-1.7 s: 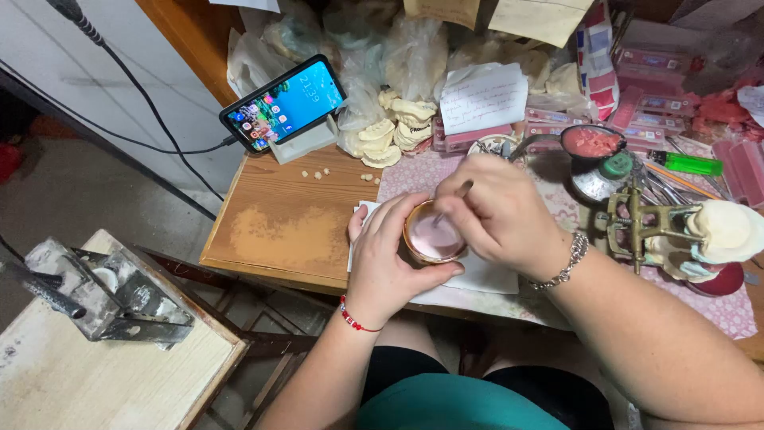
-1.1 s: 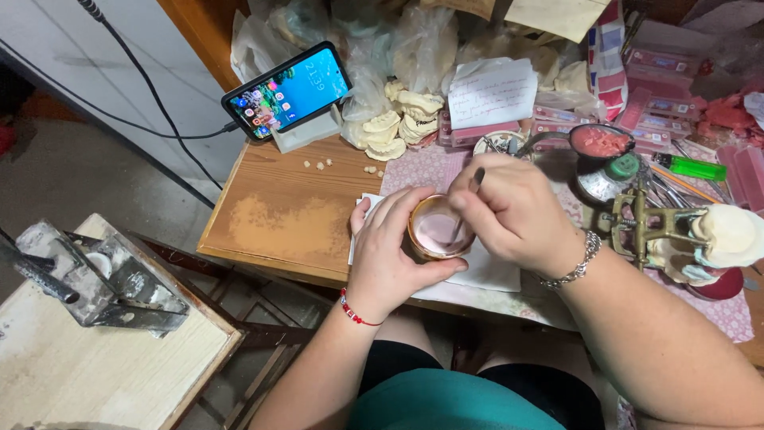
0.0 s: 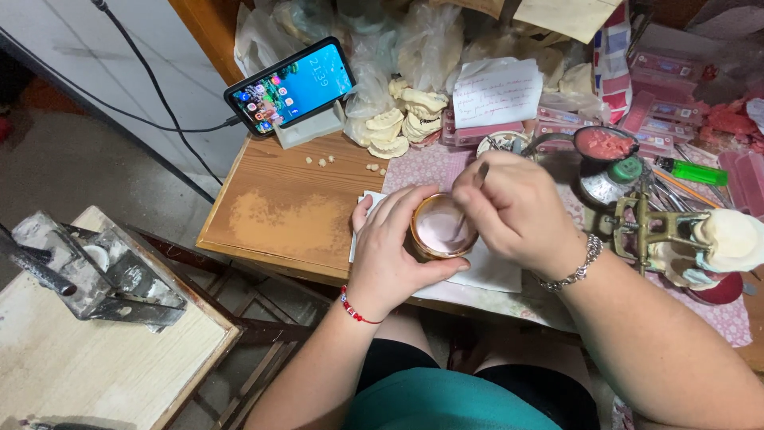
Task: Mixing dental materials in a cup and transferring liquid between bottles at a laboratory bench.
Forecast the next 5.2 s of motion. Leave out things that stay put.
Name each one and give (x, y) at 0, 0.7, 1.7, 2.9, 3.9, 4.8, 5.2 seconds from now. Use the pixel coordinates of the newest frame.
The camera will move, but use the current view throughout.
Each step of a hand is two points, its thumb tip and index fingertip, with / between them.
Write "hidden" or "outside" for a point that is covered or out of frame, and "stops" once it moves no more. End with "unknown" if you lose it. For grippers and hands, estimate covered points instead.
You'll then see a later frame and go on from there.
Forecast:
metal spatula: (470, 201) (473, 197) (532, 263) (513, 247) (514, 258) (532, 263) (536, 264)
left hand: (465, 268)/(436, 189) (468, 266)/(436, 187) (465, 270)/(434, 199) (465, 273)/(423, 187) outside (334, 194)/(325, 162) (352, 213)/(317, 174)
right hand: (456, 187)/(469, 208) (460, 183)/(478, 205) (533, 287)/(543, 278) (532, 270)/(518, 257) (533, 272)/(527, 253) (553, 280)/(551, 266) (574, 274)/(569, 265)

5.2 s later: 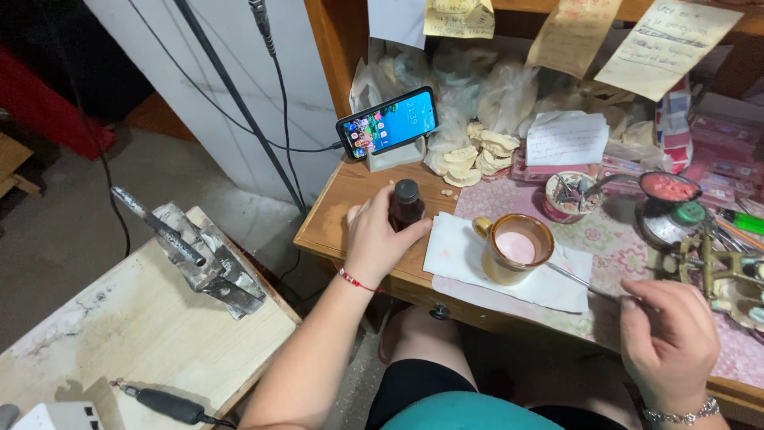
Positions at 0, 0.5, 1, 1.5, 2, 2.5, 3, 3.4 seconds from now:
metal spatula: (593, 289) (576, 281) stops
brown glass bottle: (406, 208) (446, 316) (464, 347) (477, 342) (478, 312) (438, 269) (407, 199) (407, 200)
small black bottle cap: (406, 191) (469, 305) (521, 284) (559, 268) (588, 256) (599, 260) stops
left hand: (428, 224)/(399, 189) (483, 337)/(457, 287) (495, 358)/(493, 313) (503, 357)/(500, 311) (499, 339)/(487, 289) (446, 293)/(442, 238) (404, 217)/(406, 175) (409, 222)/(408, 180)
right hand: (633, 295)/(628, 287) (441, 313)/(482, 309) (509, 343)/(479, 340) (519, 331)/(485, 313) (585, 265)/(600, 267) (601, 303)/(592, 290) (600, 303)/(586, 290) (590, 303)/(584, 282)

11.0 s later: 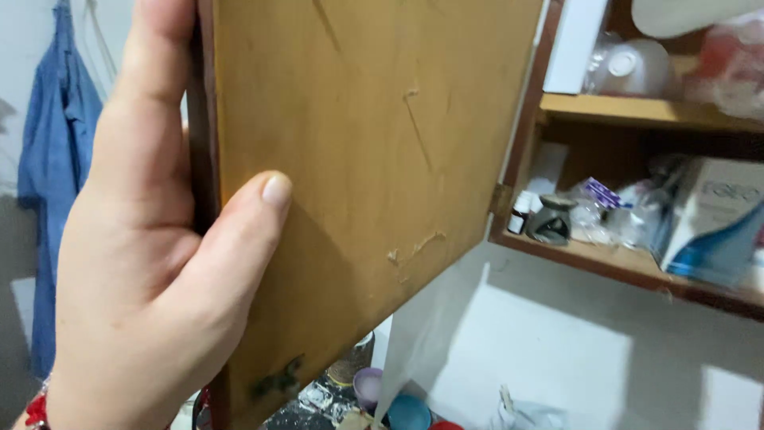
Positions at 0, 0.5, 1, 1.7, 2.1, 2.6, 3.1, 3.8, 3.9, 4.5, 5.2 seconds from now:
wooden cabinet door with calendar: (364, 167) outside (616, 238) hidden hidden hidden hidden hidden hidden hidden hidden
left hand: (282, 241)/(192, 58) outside (706, 381)/(746, 300) unknown

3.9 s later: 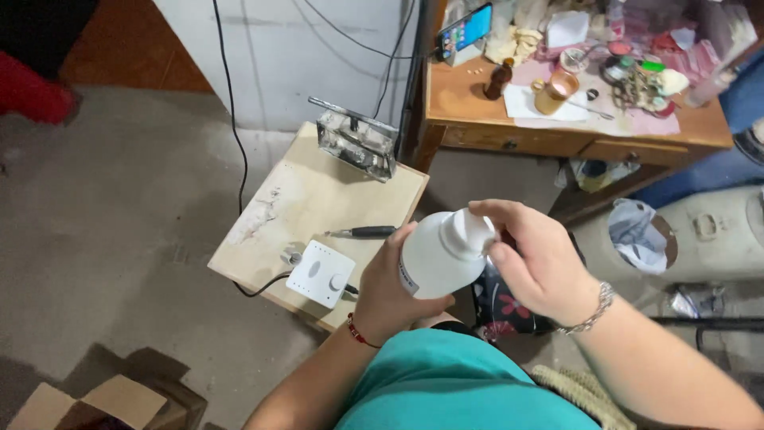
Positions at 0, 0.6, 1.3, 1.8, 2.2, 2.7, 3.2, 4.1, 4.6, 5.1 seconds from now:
large white plastic bottle: (442, 256) (454, 131) (501, 131) (543, 126) (569, 157) (672, 146) (663, 152) (583, 138) (562, 145) (566, 147)
white screw cap: (473, 229) (474, 89) (528, 97) (607, 106) (661, 112) (720, 119) (715, 105) (678, 108) stops
translucent plastic bottle plug: hidden hidden hidden hidden hidden hidden (675, 138) (615, 112) (592, 117) (593, 118)
left hand: (454, 302)/(414, 221) (473, 167)/(432, 130) (508, 173)/(477, 116) (538, 168)/(518, 119) (556, 199)/(535, 150) (649, 186)/(627, 135) (665, 178)/(651, 129) (575, 177)/(561, 127) (555, 186)/(543, 136) (558, 186)/(547, 137)
right hand: (494, 244)/(478, 203) (465, 98)/(463, 85) (525, 119)/(522, 85) (590, 97)/(559, 102) (616, 136)/(594, 124) (713, 134)/(706, 103) (712, 113)/(725, 107) (598, 129)/(605, 108) (583, 122)/(581, 118) (588, 120)/(583, 120)

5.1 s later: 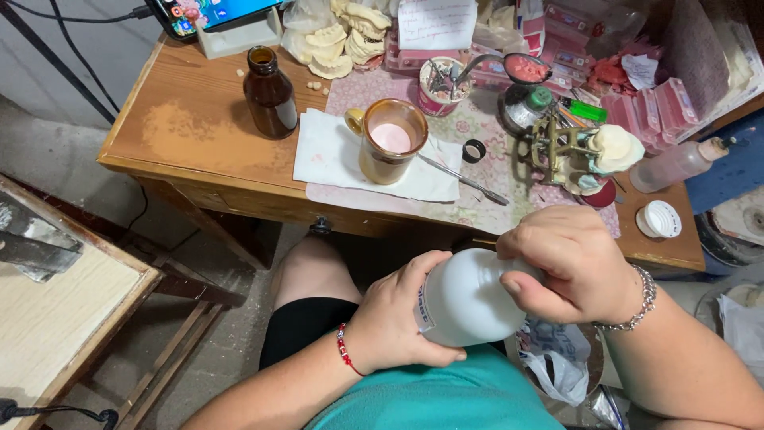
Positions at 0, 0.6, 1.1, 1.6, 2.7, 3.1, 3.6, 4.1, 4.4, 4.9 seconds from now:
brown glass bottle: (270, 96) (270, 96) (270, 96) (270, 96) (270, 96) (270, 96) (270, 96) (270, 96) (276, 92) (580, 204)
large white plastic bottle: (470, 299) (478, 296) (471, 291) (471, 298) (436, 276) (430, 274) (462, 264) (502, 260) (551, 270) (730, 368)
translucent plastic bottle plug: (521, 272) (531, 278) (518, 271) hidden (538, 212) stops
left hand: (456, 358)/(448, 256) (463, 351)/(451, 253) (459, 345)/(442, 250) (455, 351)/(438, 254) (442, 328)/(410, 235) (439, 327)/(404, 234) (472, 330)/(434, 221) (367, 177)/(305, 103) (314, 118)/(256, 61) (591, 260)/(590, 163)
right hand: (508, 278)/(503, 259) (511, 268)/(523, 264) (514, 262)/(515, 254) (518, 265)/(528, 272) (526, 218)/(562, 223) (521, 228)/(563, 234) (437, 349)/(448, 254) (469, 318)/(493, 261) (499, 313)/(537, 252) (652, 387)/outside

